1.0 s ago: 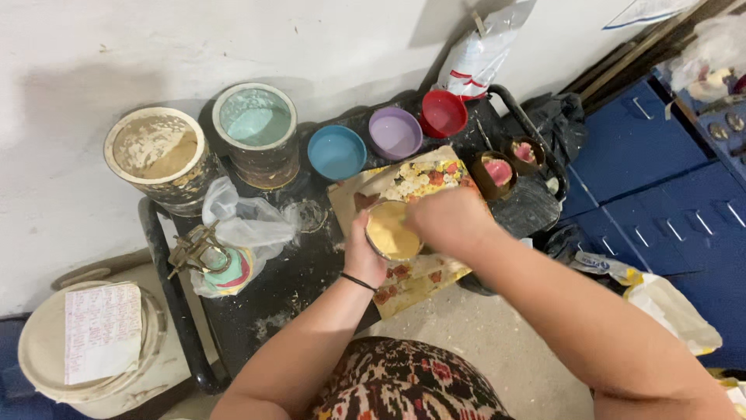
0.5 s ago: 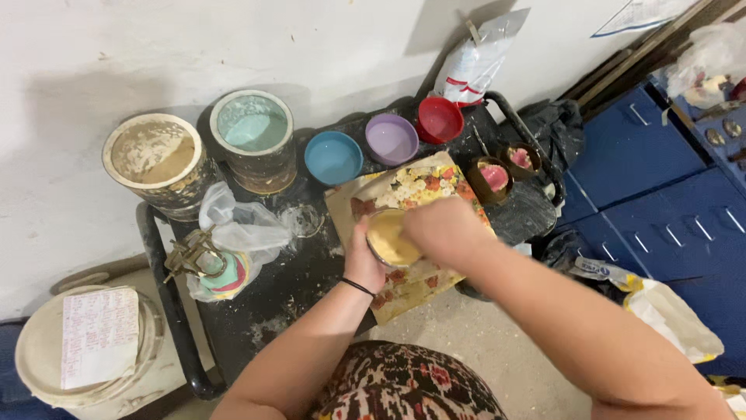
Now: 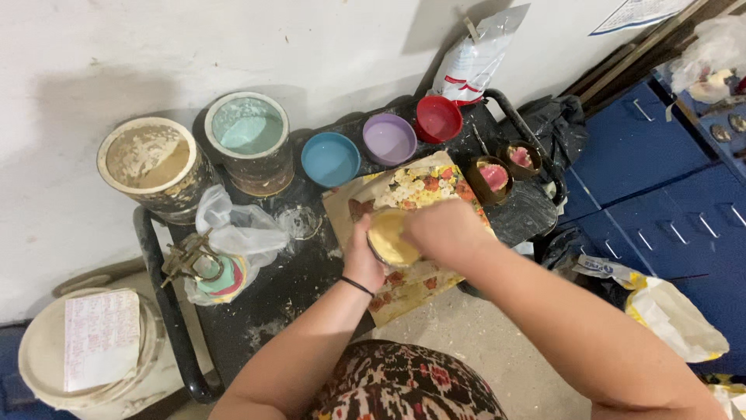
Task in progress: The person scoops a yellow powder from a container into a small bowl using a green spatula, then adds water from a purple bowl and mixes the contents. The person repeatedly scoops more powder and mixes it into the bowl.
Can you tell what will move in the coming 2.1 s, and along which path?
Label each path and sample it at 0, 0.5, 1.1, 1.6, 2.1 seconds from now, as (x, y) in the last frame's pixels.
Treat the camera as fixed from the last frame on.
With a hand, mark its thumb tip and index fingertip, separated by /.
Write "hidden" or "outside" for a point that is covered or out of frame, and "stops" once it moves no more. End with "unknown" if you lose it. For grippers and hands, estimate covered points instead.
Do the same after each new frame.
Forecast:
small bowl of yellow mixture: (394, 237) (391, 231) (388, 231) (409, 233) (424, 232)
green spatula: hidden hidden (405, 222) (448, 236) (465, 238)
left hand: (368, 218)/(382, 215) (365, 209)/(384, 211) (361, 211)/(367, 207) (374, 209)/(396, 205) (390, 214)/(405, 208)
right hand: (424, 230)/(430, 240) (420, 231)/(427, 238) (422, 226)/(426, 236) (471, 243)/(459, 234) (481, 235)/(486, 250)

